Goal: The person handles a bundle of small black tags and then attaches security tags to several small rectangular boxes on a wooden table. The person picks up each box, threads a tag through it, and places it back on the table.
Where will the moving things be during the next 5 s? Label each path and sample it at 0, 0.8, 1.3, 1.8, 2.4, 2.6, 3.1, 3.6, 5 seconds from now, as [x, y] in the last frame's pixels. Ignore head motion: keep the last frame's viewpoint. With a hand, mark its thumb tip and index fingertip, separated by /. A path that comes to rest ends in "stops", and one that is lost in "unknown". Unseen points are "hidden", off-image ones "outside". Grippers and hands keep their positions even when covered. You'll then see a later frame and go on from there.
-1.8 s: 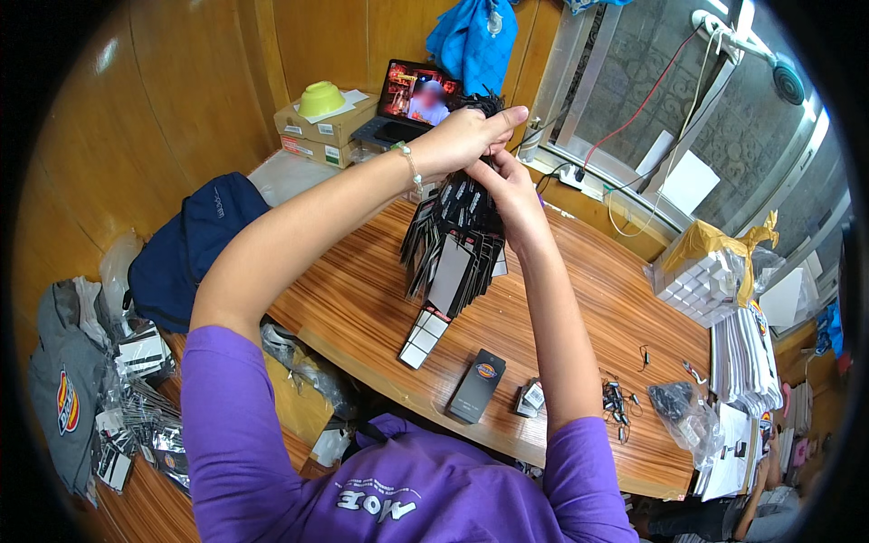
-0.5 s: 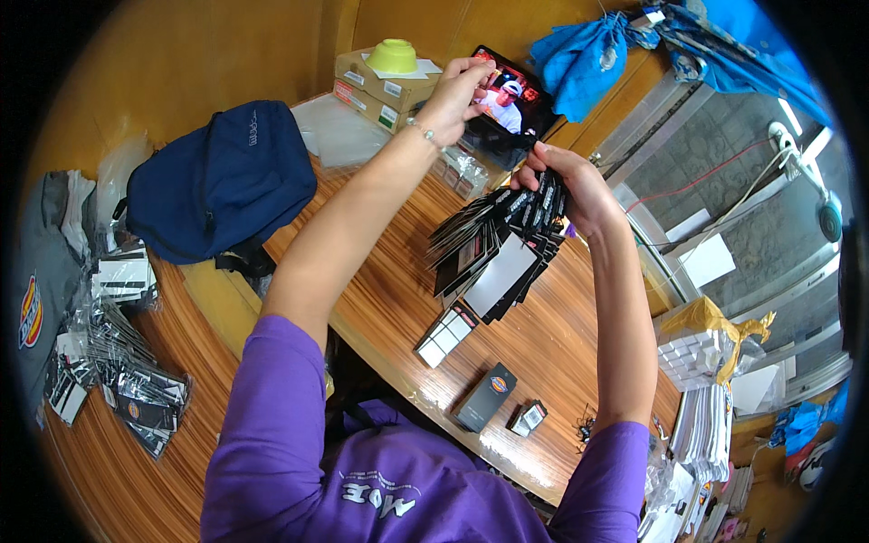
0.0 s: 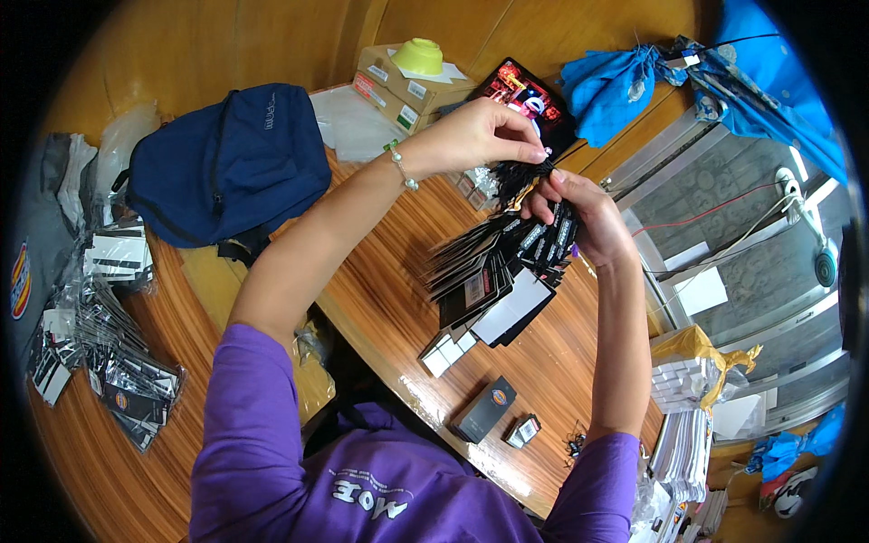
bundle of black hang tags on strings: [509, 251] [553, 270] [543, 284] [509, 261] [449, 246] [447, 245] [460, 231] [387, 189] [590, 319]
left hand: [538, 161]/[539, 157] [572, 160]/[573, 128] [535, 217]/[530, 205] [494, 228]/[494, 218] [488, 142]/[500, 170] [491, 136]/[498, 161] [489, 101]/[495, 126] [398, 45]/[392, 82] [637, 270]/[626, 281]
right hand: [554, 167]/[552, 198] [596, 191]/[592, 224] [565, 207]/[559, 232] [525, 169]/[526, 197] [467, 160]/[454, 186] [465, 159]/[448, 179] [469, 173]/[488, 136] [453, 235]/[452, 232] [625, 322]/[627, 318]

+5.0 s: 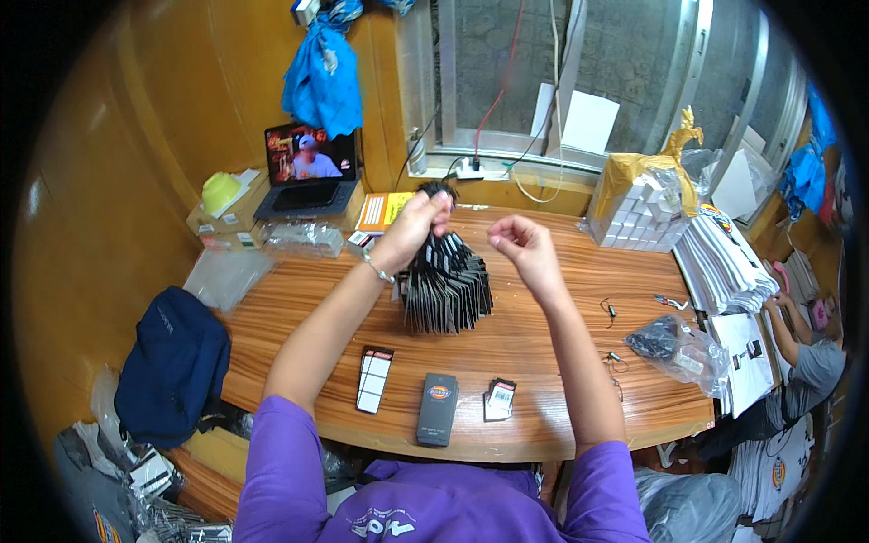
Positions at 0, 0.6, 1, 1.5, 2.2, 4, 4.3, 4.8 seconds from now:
bundle of black hang tags on strings: [444, 271] [463, 280] [463, 281] [465, 279] [468, 277] [459, 279] [467, 279] [493, 286]
thin rubber band: hidden [485, 222] [491, 237] [474, 240] [481, 226] [485, 236] [488, 232] [495, 230]
left hand: [444, 192]/[446, 210] [485, 215]/[481, 227] [475, 226]/[467, 240] [466, 206]/[464, 228] [472, 203]/[478, 215] [484, 201]/[478, 217] [495, 212]/[474, 226] [517, 222]/[495, 226]
right hand: [490, 239]/[488, 233] [485, 225]/[497, 211] [515, 232]/[512, 230] [482, 246]/[477, 235] [490, 234]/[493, 217] [479, 237]/[482, 229] [476, 237]/[473, 226] [498, 237]/[495, 224]

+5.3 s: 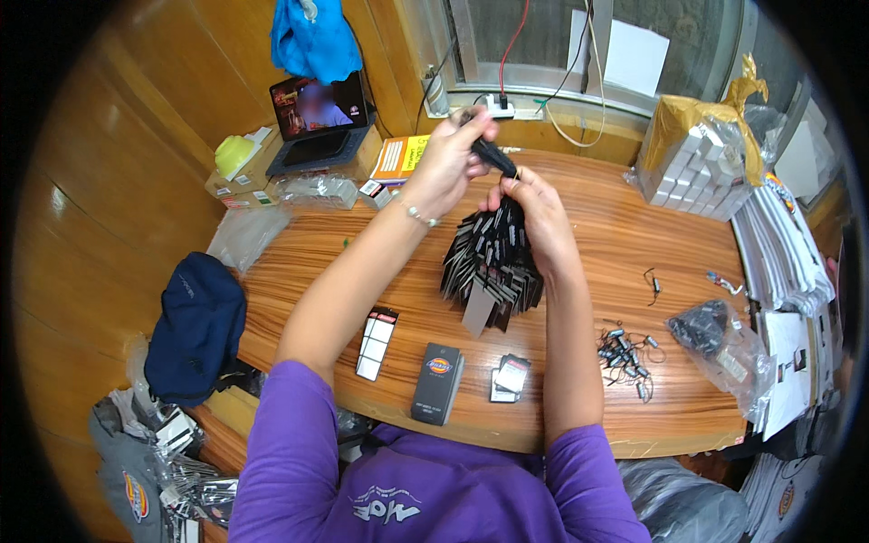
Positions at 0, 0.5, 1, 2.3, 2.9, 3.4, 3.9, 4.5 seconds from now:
bundle of black hang tags on strings: [493, 247] [487, 259] [480, 273] [495, 265] [491, 267] [491, 268] [498, 276] [481, 263]
thin rubber band: [516, 174] hidden hidden [494, 225] [492, 223] [494, 223] [483, 220] [471, 216]
left hand: [485, 115]/[489, 128] [495, 205]/[509, 194] [490, 212]/[493, 206] [487, 247]/[468, 243] [476, 232]/[463, 240] [477, 226]/[467, 239] [500, 261]/[484, 250] [441, 197]/[457, 194]
right hand: [507, 179]/[495, 188] [503, 193]/[488, 201] [498, 207]/[484, 213] [524, 191]/[508, 168] [518, 192]/[508, 172] [523, 191]/[514, 189] [510, 187]/[512, 203] [508, 194]/[498, 195]

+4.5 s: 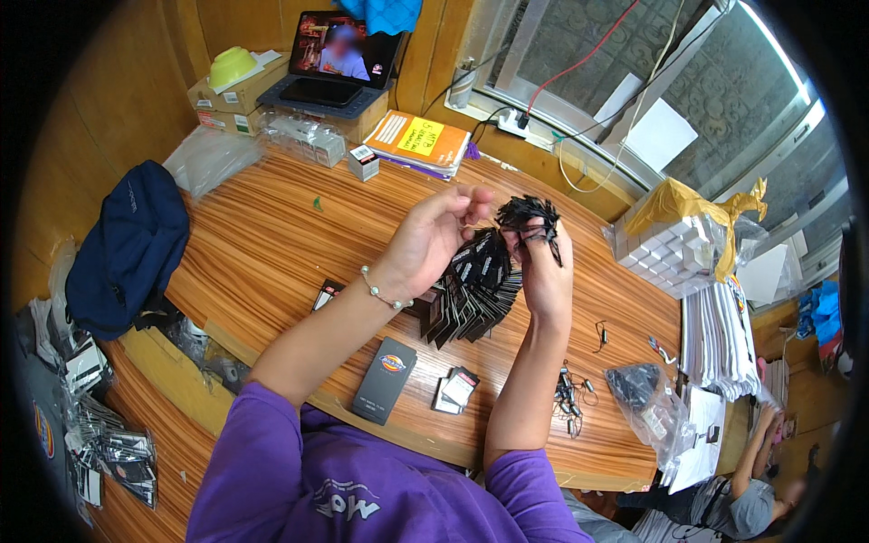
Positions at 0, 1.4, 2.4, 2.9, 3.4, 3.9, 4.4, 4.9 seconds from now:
bundle of black hang tags on strings: [478, 276] [469, 284] [477, 278] [475, 273] [470, 248] [473, 247] [482, 263] [483, 258]
thin rubber band: [486, 227] [517, 222] [526, 219] [530, 218] [519, 216] [508, 214] [520, 231] [521, 218]
left hand: [464, 196]/[480, 200] [509, 257]/[523, 213] [515, 222]/[509, 203] [517, 224]/[509, 205] [490, 169]/[498, 177] [477, 153]/[475, 177] [499, 179]/[482, 207] [501, 176]/[483, 207]
right hand: [530, 219]/[517, 216] [545, 219]/[551, 206] [523, 220]/[531, 222] [560, 216]/[555, 224] [560, 210]/[539, 203] [521, 208]/[537, 231] [546, 202]/[539, 234] [559, 207]/[539, 193]

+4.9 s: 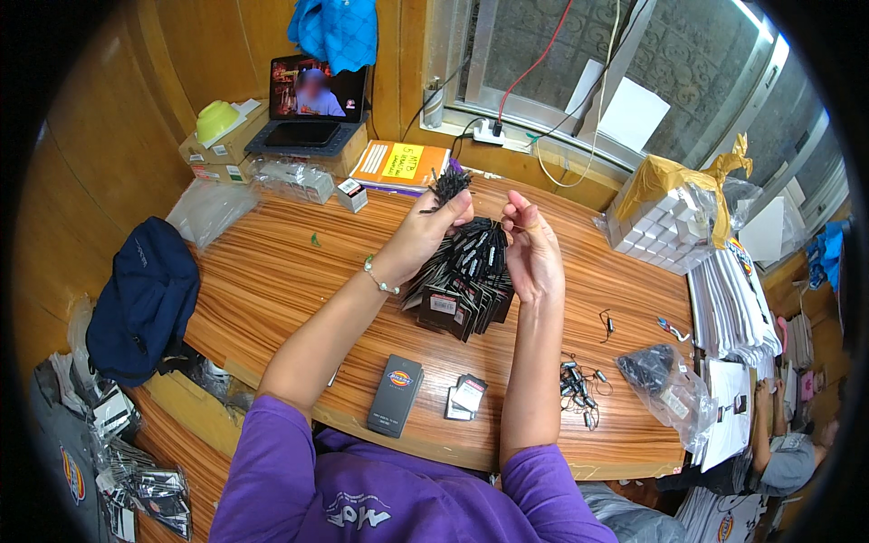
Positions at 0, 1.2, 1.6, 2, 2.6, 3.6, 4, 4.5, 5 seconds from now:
bundle of black hang tags on strings: [464, 267] [460, 286] [454, 287] [455, 282] [465, 273] [458, 280] [464, 279] [473, 278] [477, 284]
thin rubber band: [497, 224] hidden hidden hidden [474, 227] hidden hidden hidden hidden
left hand: [467, 188]/[457, 220] [477, 222]/[476, 216] [468, 226]/[463, 221] [476, 215]/[474, 220] [452, 204]/[452, 216] [479, 201]/[467, 221] [482, 217]/[471, 238] [456, 205]/[459, 222] [453, 212]/[485, 222]
right hand: [530, 207]/[511, 196] [476, 228]/[486, 222] [474, 227]/[485, 224] [480, 228]/[489, 221] [495, 221]/[500, 210] [488, 253]/[475, 236] [494, 238]/[485, 229] [502, 242]/[498, 227] [498, 229]/[492, 217]

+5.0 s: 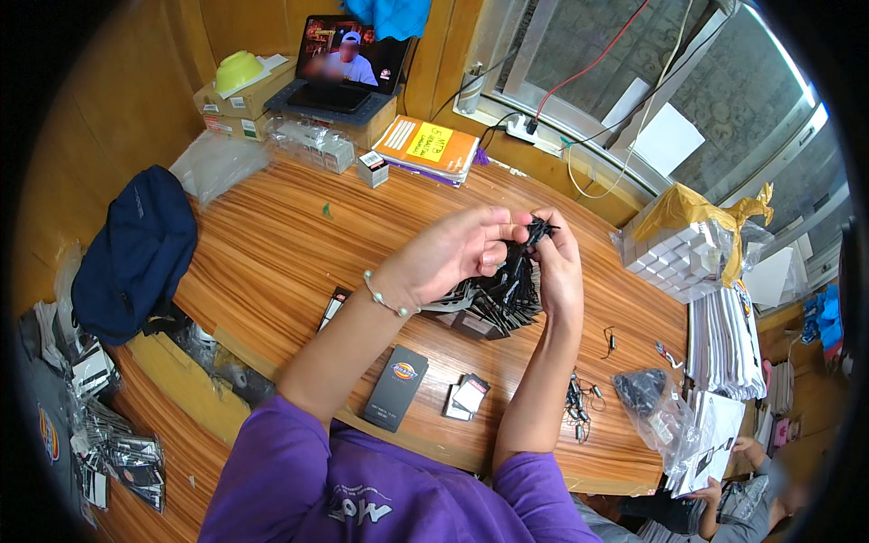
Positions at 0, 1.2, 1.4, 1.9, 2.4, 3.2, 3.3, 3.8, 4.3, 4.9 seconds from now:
bundle of black hang tags on strings: [500, 285] [489, 278] [491, 277] [491, 280] [486, 279] [488, 280] [479, 270] [359, 182] [152, 337] [132, 382]
left hand: [496, 209]/[524, 224] [484, 208]/[487, 228] [485, 211]/[490, 230] [497, 220]/[499, 239] [505, 220]/[511, 227] [523, 240]/[521, 223] [518, 212]/[516, 198] [311, 82]/[330, 48] [62, 302]/[69, 286] [66, 366]/[68, 363]
right hand: [530, 232]/[527, 219] [534, 235]/[535, 217] [544, 229]/[545, 219] [548, 225]/[549, 217] [550, 231]/[563, 216] [564, 220]/[574, 201] [588, 224]/[603, 191] [624, 228]/[622, 199] [625, 219]/[617, 198] [618, 220]/[614, 201]

